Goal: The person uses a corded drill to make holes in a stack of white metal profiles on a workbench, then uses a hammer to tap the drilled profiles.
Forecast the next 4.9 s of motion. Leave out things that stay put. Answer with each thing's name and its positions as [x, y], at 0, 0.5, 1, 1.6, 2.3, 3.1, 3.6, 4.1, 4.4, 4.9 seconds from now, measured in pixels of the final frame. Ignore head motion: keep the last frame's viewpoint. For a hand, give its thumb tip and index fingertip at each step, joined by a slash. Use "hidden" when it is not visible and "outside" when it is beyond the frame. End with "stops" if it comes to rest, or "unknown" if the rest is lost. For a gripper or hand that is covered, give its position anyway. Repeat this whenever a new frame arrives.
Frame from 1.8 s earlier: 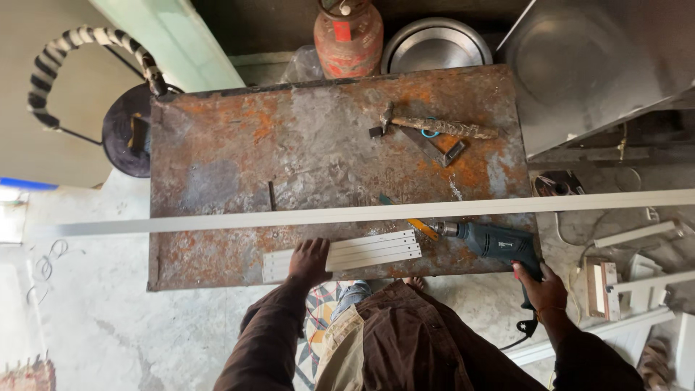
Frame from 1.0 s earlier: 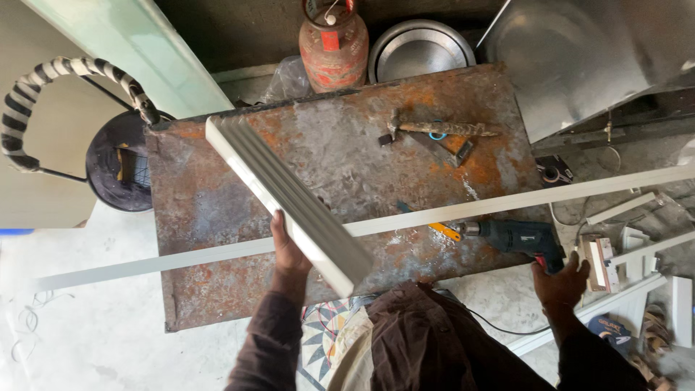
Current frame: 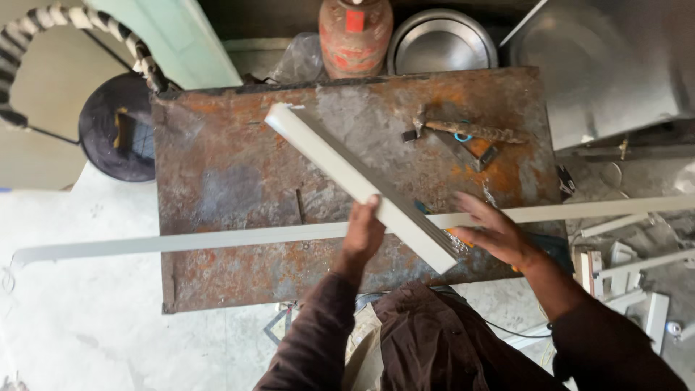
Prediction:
stack of white metal profiles: [361, 187] [327, 153] [313, 173] [320, 142] stops
wooden-handled hammer: [467, 129] [467, 129] [467, 129] [462, 118] [422, 119] [391, 127] [382, 133] [404, 116] stops
left hand: [374, 199]/[388, 189] [361, 201]/[357, 189] [354, 191]/[336, 156] [349, 141]/[327, 115] [350, 134]/[321, 110] stops
right hand: [460, 231]/[461, 196] [384, 187]/[374, 142] [365, 179]/[340, 143] [463, 131]/[469, 112] [408, 120]/[417, 111] [377, 123]/[388, 118] [369, 128]/[381, 123] [391, 119]/[399, 109] [390, 119]/[396, 109] [396, 116]/[401, 104]

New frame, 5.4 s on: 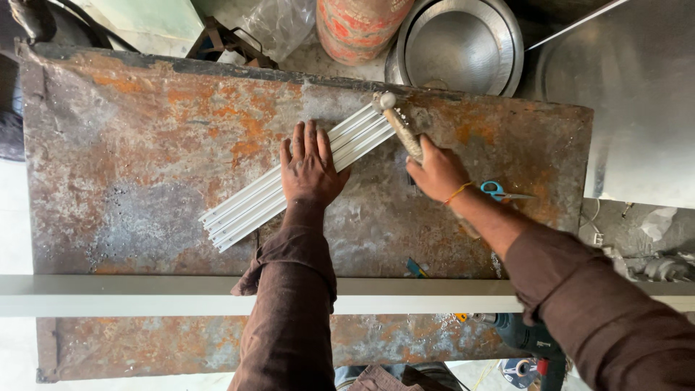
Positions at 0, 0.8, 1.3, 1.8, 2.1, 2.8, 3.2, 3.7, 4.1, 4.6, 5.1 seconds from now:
wooden-handled hammer: [428, 164] [399, 185] [413, 171] [429, 176] [435, 168] [404, 185] [433, 168] [441, 170] [440, 159] [438, 180] [442, 171]
right hand: [411, 159]/[420, 147] [383, 169]/[397, 152] [394, 160]/[396, 156] [398, 148]/[415, 134] [402, 148]/[417, 139] [382, 148]/[396, 145] [406, 145]/[419, 136] [406, 136]/[423, 114] [405, 133]/[417, 118] [407, 145]/[420, 127] [411, 150]/[420, 127]

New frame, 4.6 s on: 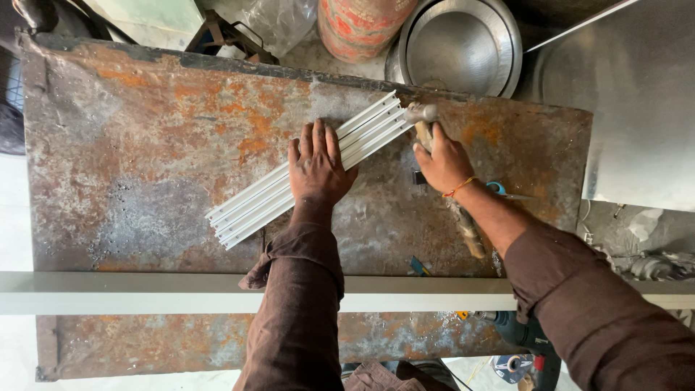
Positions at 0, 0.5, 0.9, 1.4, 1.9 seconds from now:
wooden-handled hammer: [446, 180] [451, 172] [424, 187] [415, 192] [447, 192]
right hand: [416, 146]/[429, 128] [419, 151]/[428, 128] [402, 147]/[410, 136] [392, 152]/[397, 144] [420, 156]/[424, 145]

